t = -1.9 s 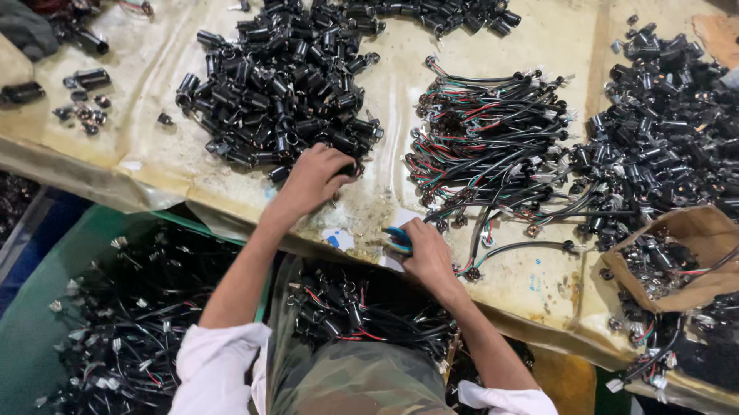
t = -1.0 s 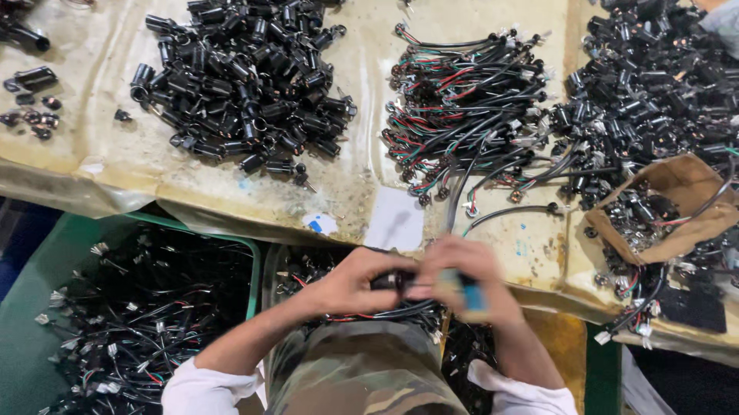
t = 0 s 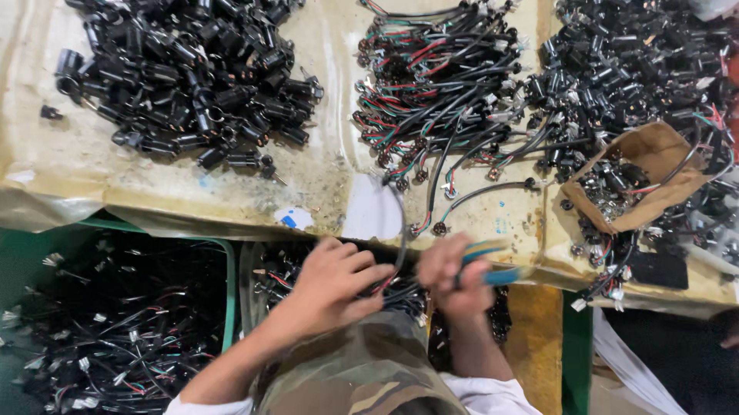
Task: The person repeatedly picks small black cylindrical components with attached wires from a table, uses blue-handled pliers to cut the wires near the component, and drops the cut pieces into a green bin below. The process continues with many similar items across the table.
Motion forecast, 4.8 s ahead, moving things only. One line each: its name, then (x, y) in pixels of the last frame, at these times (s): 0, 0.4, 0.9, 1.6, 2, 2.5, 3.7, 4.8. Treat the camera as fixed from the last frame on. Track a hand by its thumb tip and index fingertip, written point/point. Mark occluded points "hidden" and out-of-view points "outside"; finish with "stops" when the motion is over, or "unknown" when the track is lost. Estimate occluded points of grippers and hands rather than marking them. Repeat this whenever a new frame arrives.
blue-handled pliers: (485, 266) (428, 229) (366, 214) (384, 213) (398, 261) (470, 284) (361, 213) (393, 253)
black cable with connector: (403, 236) (367, 290) hidden hidden hidden hidden hidden hidden
black cylindrical switch: hidden hidden hidden (338, 209) (360, 279) (383, 314) hidden hidden
black cable with connector: (435, 184) (435, 179) (418, 154) (405, 175) (354, 206) (374, 238) hidden hidden
black cylindrical switch: hidden hidden hidden hidden hidden hidden (303, 108) (361, 280)
black cable with connector: hidden hidden hidden hidden hidden hidden (403, 154) (351, 196)
left hand: (372, 303)/(380, 275) (318, 325)/(336, 295) (276, 112)/(282, 89) (359, 228)/(354, 202) (370, 295)/(370, 273) (394, 332)/(381, 316) (309, 116)/(301, 99) (368, 295)/(362, 277)
right hand: (479, 275)/(454, 271) (420, 231)/(422, 216) (361, 222)/(370, 206) (369, 219)/(378, 208) (370, 271)/(373, 258) (479, 294)/(442, 302) (352, 221)/(356, 199) (370, 287)/(374, 263)

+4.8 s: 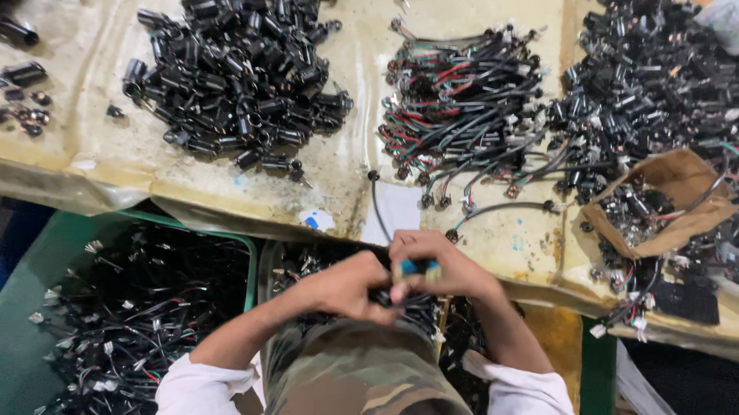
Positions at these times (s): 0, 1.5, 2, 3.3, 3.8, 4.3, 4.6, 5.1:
blue-handled pliers: (416, 270) (472, 291) (508, 129) (427, 174) (422, 184) (484, 103) (390, 220) (383, 206)
black cylindrical switch: (382, 295) (395, 328) hidden hidden hidden hidden hidden hidden
black cable with connector: (379, 214) (406, 250) (410, 296) hidden hidden hidden hidden hidden
bunch of black cylindrical switches: hidden hidden hidden (292, 84) (325, 143) (313, 141) (314, 146) (314, 146)
black cylindrical switch: hidden hidden hidden hidden hidden hidden (334, 133) (357, 125)
left hand: (389, 311)/(383, 293) (415, 340)/(408, 330) (355, 305)/(374, 283) (349, 88)/(317, 50) (366, 147)/(352, 112) (340, 129)/(325, 106) (348, 135)/(333, 117) (369, 137)/(353, 129)
right hand: (392, 301)/(397, 278) (471, 297)/(444, 315) (488, 134)/(513, 144) (414, 178)/(434, 167) (413, 170)/(420, 163) (462, 106)/(460, 106) (379, 232)/(391, 213) (389, 216)/(386, 190)

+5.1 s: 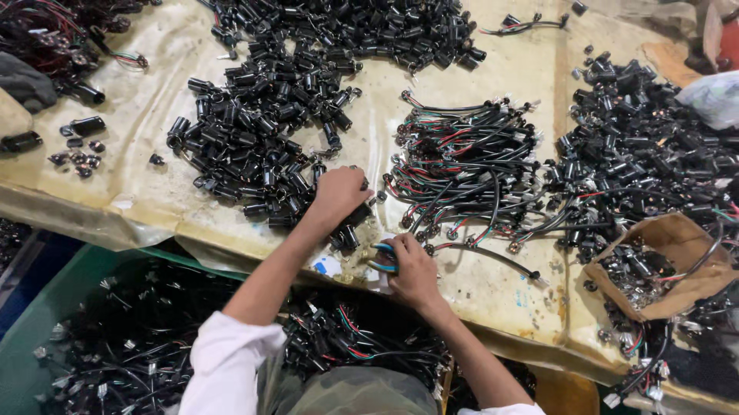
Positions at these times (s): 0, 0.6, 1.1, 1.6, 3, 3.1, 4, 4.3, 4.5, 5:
blue-handled pliers: (385, 257) (381, 261) (382, 262) (378, 258) (432, 325) (420, 331) (462, 278) (378, 187) (402, 189) (378, 267)
black cylindrical switch: (361, 184) (457, 176) (578, 165) hidden hidden hidden hidden hidden hidden hidden
black cylindrical switch: hidden hidden hidden (366, 234) (385, 326) (380, 338) (378, 347) hidden hidden hidden
black cable with connector: (427, 211) (423, 210) (417, 210) (411, 210) (403, 239) (380, 257) (398, 284) (386, 329) (387, 341) hidden
left hand: (372, 195)/(357, 188) (366, 192)/(364, 173) (583, 185)/(593, 157) (369, 237)/(378, 235) (398, 349)/(395, 332) (398, 358)/(394, 339) (385, 360)/(393, 334) (333, 368)/(351, 325) (341, 369)/(356, 334) (354, 213)/(344, 204)
right hand: (390, 266)/(387, 242) (382, 262)/(384, 245) (384, 266)/(385, 245) (383, 266)/(383, 240) (406, 334)/(411, 314) (396, 343)/(400, 326) (460, 289)/(438, 299) (393, 193)/(392, 181) (392, 189)/(400, 182) (387, 281)/(387, 260)

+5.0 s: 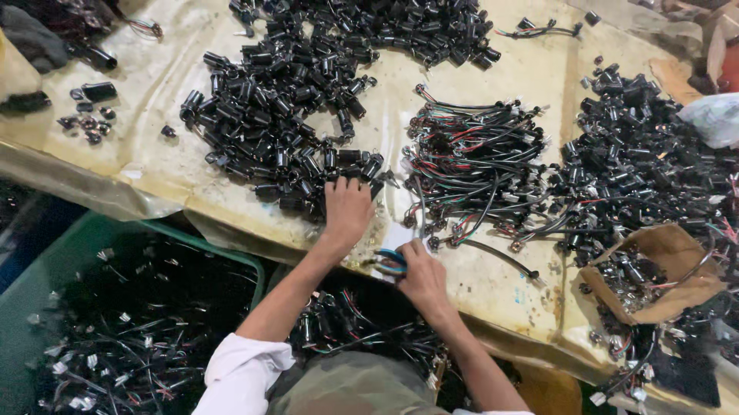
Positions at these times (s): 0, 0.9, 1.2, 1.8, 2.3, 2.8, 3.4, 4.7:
blue-handled pliers: (390, 262) (397, 272) (436, 298) (460, 306) (427, 298) (444, 320) (493, 320) (368, 193)
black cylindrical switch: hidden (372, 199) (382, 257) (391, 269) (385, 306) (399, 328) (397, 341) hidden
black cable with connector: (420, 213) (420, 217) (414, 237) (419, 247) (407, 242) (405, 250) (398, 273) (402, 337)
left hand: (372, 206)/(362, 196) (378, 210)/(372, 192) (371, 237)/(394, 244) (402, 289)/(408, 271) (398, 329)/(397, 313) (409, 349)/(403, 330) (405, 354)/(399, 337) (365, 370)/(386, 351)
right hand: (398, 277)/(399, 256) (392, 280)/(407, 267) (402, 291)/(416, 287) (426, 298)/(436, 294) (397, 321)/(410, 304) (408, 337)/(418, 320) (510, 342)/(465, 330) (378, 200)/(371, 179)

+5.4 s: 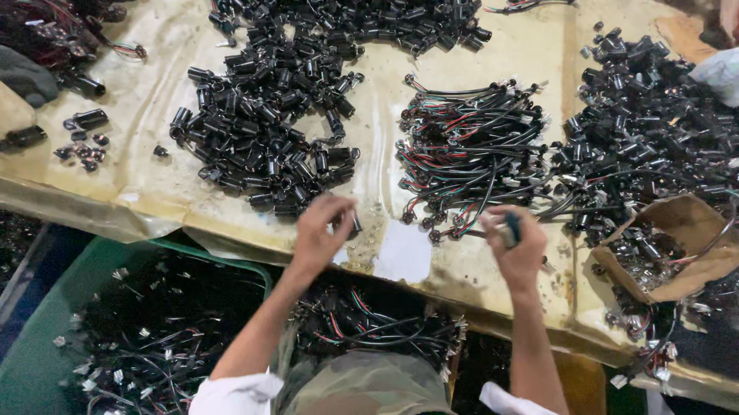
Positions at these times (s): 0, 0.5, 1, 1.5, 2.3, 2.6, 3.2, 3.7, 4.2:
blue-handled pliers: (509, 228) (408, 235) (407, 240) (415, 238) (413, 237) (420, 242) (415, 240) (404, 253) (399, 247)
black cylindrical switch: hidden hidden hidden hidden (368, 119) (364, 159) (358, 194) (371, 219) (390, 298)
left hand: (350, 214)/(353, 204) (315, 147)/(317, 149) (320, 139)/(321, 145) (483, 93)/(504, 72) (386, 129)/(365, 114) (384, 172)/(376, 162) (362, 180)/(368, 186) (383, 236)/(380, 209) (402, 312)/(416, 288)
right hand: (483, 219)/(495, 211) (420, 235)/(414, 221) (418, 241)/(416, 224) (423, 241)/(420, 224) (421, 242)/(418, 223) (418, 239)/(419, 224) (429, 236)/(420, 222) (402, 262)/(407, 241) (403, 258)/(401, 231)

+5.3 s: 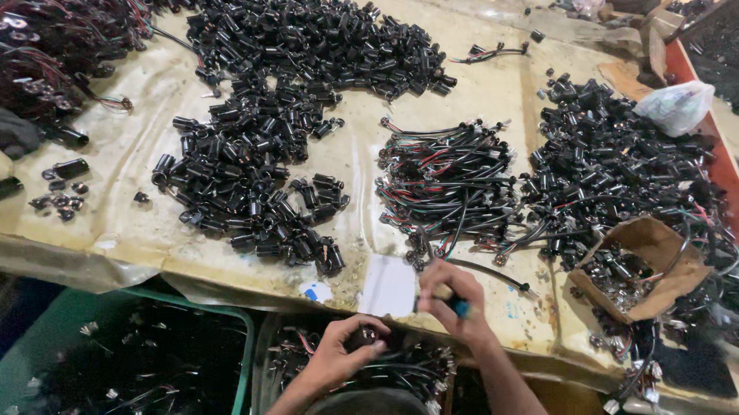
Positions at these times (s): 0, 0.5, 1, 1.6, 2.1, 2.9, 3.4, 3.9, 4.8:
blue-handled pliers: (454, 303) (404, 357) (471, 361) (416, 228) (371, 275) (415, 260) (409, 310) (405, 296) (401, 328)
black cylindrical switch: (365, 337) (376, 376) (397, 401) (353, 388) hidden hidden hidden hidden hidden
black cable with connector: (427, 246) (359, 298) (382, 318) (405, 384) hidden hidden hidden hidden hidden
black cylindrical switch: hidden hidden hidden hidden hidden (344, 273) (356, 307) (354, 313) (368, 326)
black cable with connector: hidden hidden hidden hidden (407, 236) (410, 235) (391, 257) (392, 252) (379, 271)
left hand: (384, 348)/(386, 335) (390, 394)/(389, 379) outside/(398, 395) (361, 409)/(377, 387) (322, 215)/(321, 203) (362, 286)/(358, 268) (355, 295)/(369, 306) (371, 324)/(367, 300) (364, 336)/(371, 303)
right hand: (402, 305)/(417, 297) (388, 382)/(392, 358) (497, 380)/(454, 371) (399, 236)/(407, 236) (381, 288)/(371, 272) (392, 266)/(399, 266) (391, 320)/(395, 312) (380, 301)/(397, 288) (384, 331)/(384, 328)

